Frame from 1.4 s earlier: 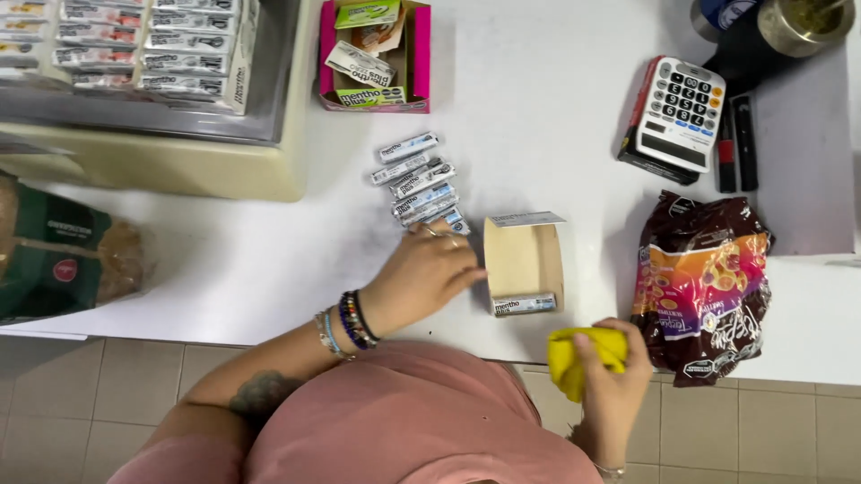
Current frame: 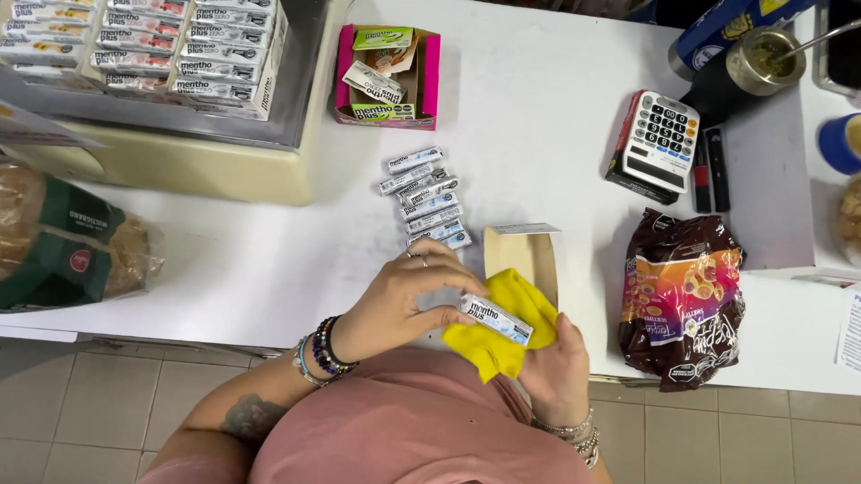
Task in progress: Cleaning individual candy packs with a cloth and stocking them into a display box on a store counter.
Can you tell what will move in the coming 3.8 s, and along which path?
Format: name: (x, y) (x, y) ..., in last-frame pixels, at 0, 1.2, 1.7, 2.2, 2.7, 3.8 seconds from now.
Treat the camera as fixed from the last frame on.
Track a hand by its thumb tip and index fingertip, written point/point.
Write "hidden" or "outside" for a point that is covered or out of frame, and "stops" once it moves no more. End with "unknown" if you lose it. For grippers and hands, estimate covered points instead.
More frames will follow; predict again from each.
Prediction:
yellow cloth: (503, 327) (550, 343) (592, 348) (472, 314) (515, 330) (580, 342)
white and blue Mentho Plus candy pack: (495, 319) (522, 296) stops
white and blue Mentho Plus candy pack: (447, 243) (447, 243) (444, 250) (437, 303) (443, 364) (514, 269)
left hand: (472, 321)/(481, 293) (493, 289)/(500, 300) (431, 275)/(427, 251) (423, 314)/(424, 296) (424, 367)/(425, 348) (494, 282)/(494, 269)
right hand: (561, 316)/(517, 287) (528, 329)/(554, 313) (605, 341)/(617, 324) (475, 325)/(468, 307) (507, 335)/(505, 308) (575, 329)/(587, 315)

